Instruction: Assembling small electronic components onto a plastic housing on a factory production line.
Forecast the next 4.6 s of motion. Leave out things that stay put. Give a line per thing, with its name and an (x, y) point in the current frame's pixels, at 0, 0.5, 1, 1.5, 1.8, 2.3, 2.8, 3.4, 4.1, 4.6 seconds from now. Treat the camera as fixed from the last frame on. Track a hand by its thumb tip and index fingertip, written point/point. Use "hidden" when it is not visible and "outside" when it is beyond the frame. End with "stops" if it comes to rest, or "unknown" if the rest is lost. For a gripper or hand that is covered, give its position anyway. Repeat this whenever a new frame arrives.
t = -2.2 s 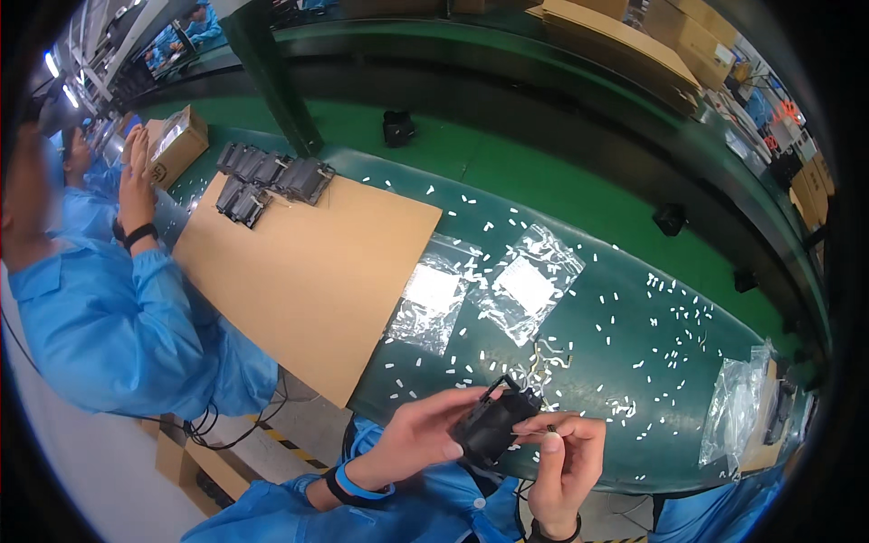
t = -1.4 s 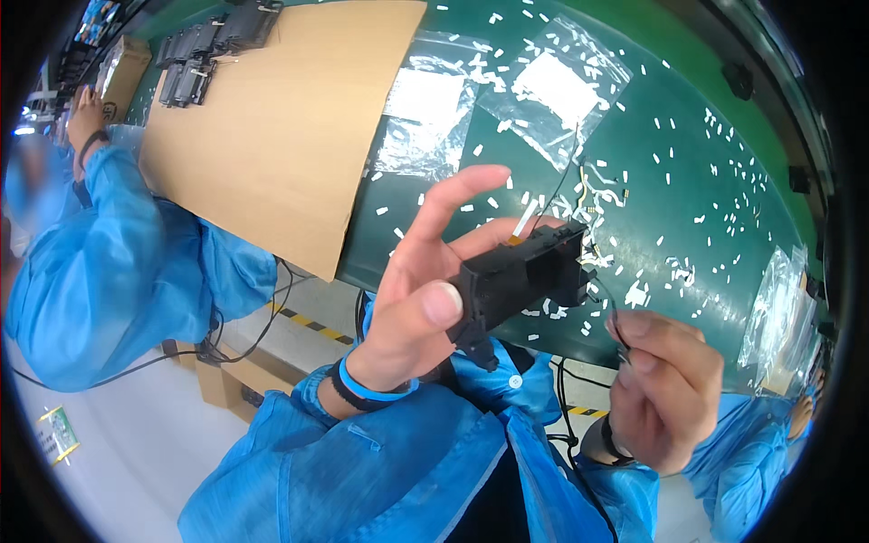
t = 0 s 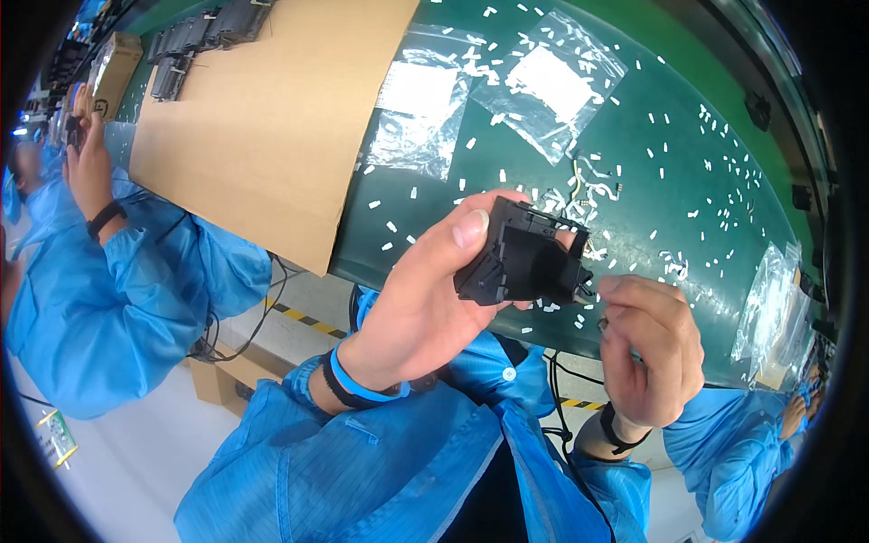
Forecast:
black plastic housing: (523, 258) (519, 269) (525, 264) (516, 261) (502, 256) (514, 276) (527, 317) (529, 353) (536, 351) (523, 339)
thin black flex cable: (597, 301) (588, 307) (586, 303) (575, 297) (573, 277) (577, 309) (530, 332) (551, 333) (560, 320) (554, 328)
left hand: (457, 206)/(527, 195) (480, 228)/(514, 203) (482, 220)/(524, 207) (458, 216)/(514, 199) (405, 210)/(501, 190) (404, 223)/(514, 183) (525, 322)/(553, 239) (527, 311)/(550, 308) (532, 324)/(555, 301) (519, 311)/(549, 294)
right hand: (594, 318)/(618, 306) (607, 334)/(619, 319) (596, 339)/(601, 319) (584, 344)/(589, 318) (594, 322)/(607, 277) (563, 311)/(584, 295) (578, 330)/(587, 326) (586, 341)/(594, 341) (562, 339)/(585, 313) (578, 352)/(597, 313)

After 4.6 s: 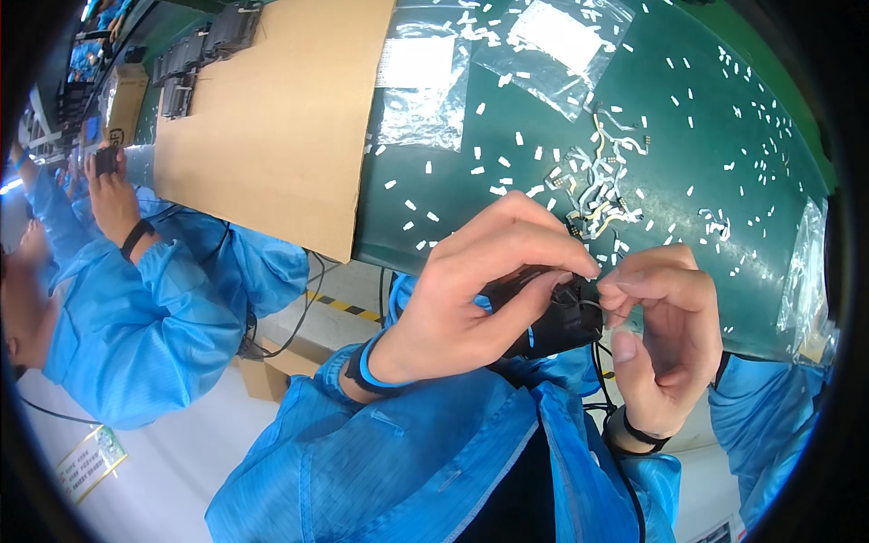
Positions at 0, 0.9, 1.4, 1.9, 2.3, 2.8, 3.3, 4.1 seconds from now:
black plastic housing: (554, 315) (555, 322) (546, 302) (550, 293) (549, 290) (539, 279) (552, 281) (584, 360)
thin black flex cable: (587, 301) (595, 303) (594, 298) (586, 272) (568, 272) (568, 277) hidden hidden
left hand: (549, 284)/(578, 263) (554, 289)/(563, 294) (545, 264)/(555, 273) (539, 258)/(540, 267) (536, 255)/(544, 265) (526, 244)/(545, 248) (586, 318)/(567, 168) (572, 420)/(561, 221)
right hand: (614, 328)/(632, 283) (608, 300)/(631, 268) (609, 301)/(633, 279) (613, 284)/(618, 272) (611, 287)/(601, 267) (591, 295)/(588, 265) (588, 280)/(599, 265) (605, 414)/(612, 418)

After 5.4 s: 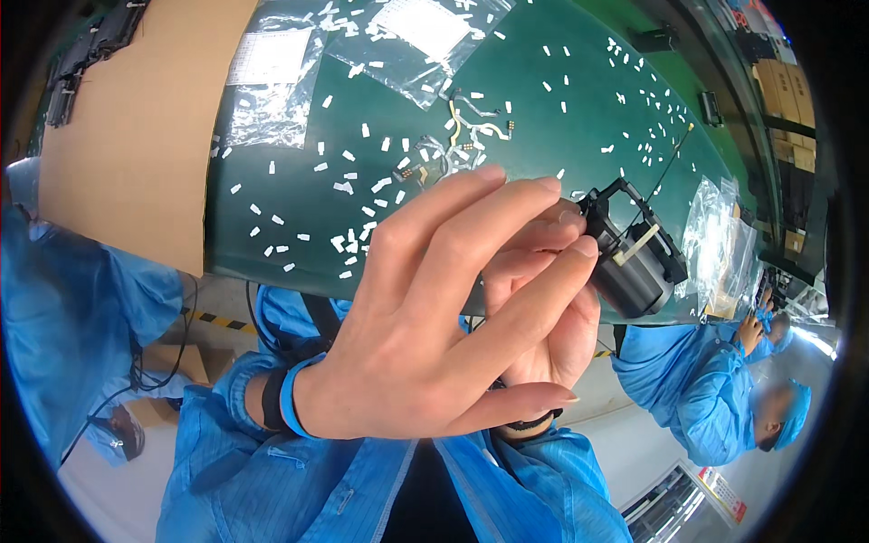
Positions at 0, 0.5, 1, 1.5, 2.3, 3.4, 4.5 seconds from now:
black plastic housing: (629, 254) (609, 234) (571, 323) (466, 316) (445, 305) (368, 203) (333, 175)
left hand: (567, 387)/(558, 247) (576, 351)/(584, 256) (460, 386)/(449, 230) (465, 288)/(474, 205) (453, 303)/(460, 266) (409, 298)/(429, 282) (430, 295)/(442, 277)
right hand: (579, 256)/(557, 218) (592, 264)/(553, 225) (596, 291)/(642, 278) (511, 282)/(559, 265) (476, 307)/(501, 296) (471, 286)/(486, 270) (469, 268)/(493, 251)

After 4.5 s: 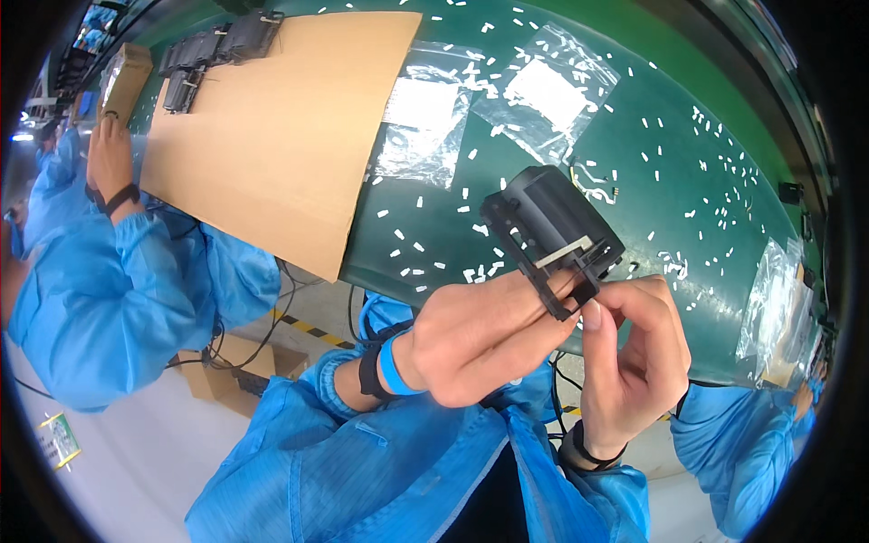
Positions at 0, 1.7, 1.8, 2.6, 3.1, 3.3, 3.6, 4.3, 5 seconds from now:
black plastic housing: (553, 235) (563, 256) (562, 256) (601, 299) (714, 54) (745, 113) stops
thin black flex cable: hidden hidden hidden hidden (675, 266) (675, 266) (665, 264) (673, 277) (600, 292)
left hand: (544, 324)/(560, 309) (545, 302)/(552, 283) (545, 303)/(553, 286) (569, 341)/(570, 329) (509, 317)/(507, 308) (453, 275)/(453, 267) (491, 264)/(496, 253) (492, 282)/(492, 275) (570, 305)/(589, 285)
right hand: (579, 304)/(600, 292) (581, 328)/(588, 290) (578, 329)/(586, 291) (618, 318)/(603, 264) (716, 64)/(730, 56) (718, 147)/(722, 119) (674, 269)/(679, 259) (676, 288)/(683, 284) (600, 300)/(611, 285)

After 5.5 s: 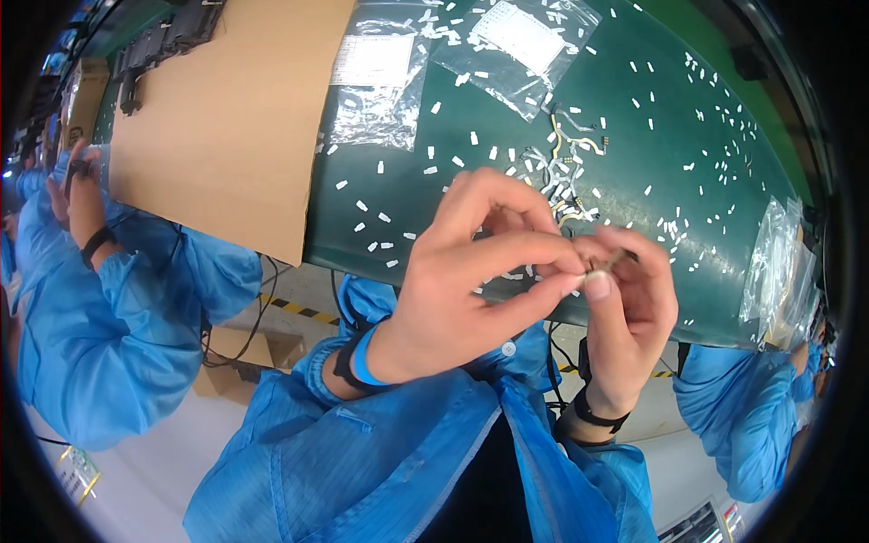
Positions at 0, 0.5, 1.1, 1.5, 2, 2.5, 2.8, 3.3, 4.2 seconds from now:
black plastic housing: (194, 22) (194, 22) (194, 22) (194, 22) (194, 22) (194, 22) (204, 11) (276, 12) (507, 322)
thin black flex cable: (611, 262) (584, 275) (619, 267) (606, 269) (568, 257) (594, 258) (601, 250) (599, 266) (591, 306)
left hand: (550, 273)/(561, 252) (529, 274)/(538, 251) (518, 244)/(533, 220) (536, 264)/(557, 245) (538, 275)/(552, 255) (510, 218)/(501, 151) (200, 30)/outside (250, 88)/outside (454, 385)/(544, 230)
right hand: (588, 276)/(597, 245) (574, 285)/(597, 268) (575, 279)/(627, 258) (569, 279)/(618, 260) (566, 284)/(612, 217) (604, 264)/(607, 266) (603, 257)/(609, 251) (642, 283)/(650, 280) (580, 373)/(610, 377)

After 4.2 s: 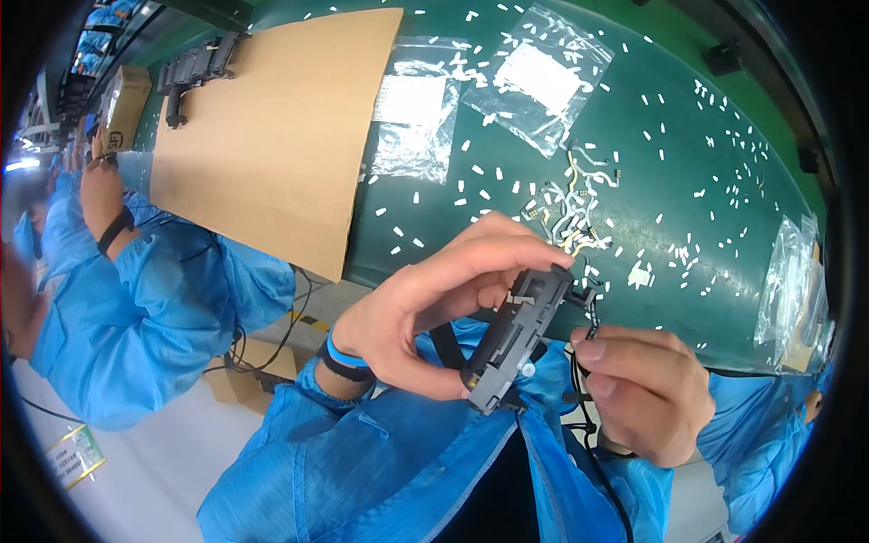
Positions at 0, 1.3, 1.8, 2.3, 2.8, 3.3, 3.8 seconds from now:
black plastic housing: (520, 335) (532, 309) (522, 285) (517, 267) (512, 263) (529, 323) (528, 334)
thin black flex cable: (592, 320) (601, 304) (594, 301) (576, 287) (571, 271) (573, 299) (564, 300)
left hand: (470, 391)/(553, 254) (491, 356)/(548, 241) (465, 254)/(562, 268) (452, 234)/(543, 252) (431, 214)/(549, 241) (535, 274)/(561, 270) (544, 290)/(556, 285)
right hand: (581, 382)/(607, 384) (613, 307)/(631, 296) (600, 313)/(612, 299) (574, 307)/(599, 261) (559, 307)/(572, 289) (591, 303)/(613, 301) (583, 299)/(578, 291)

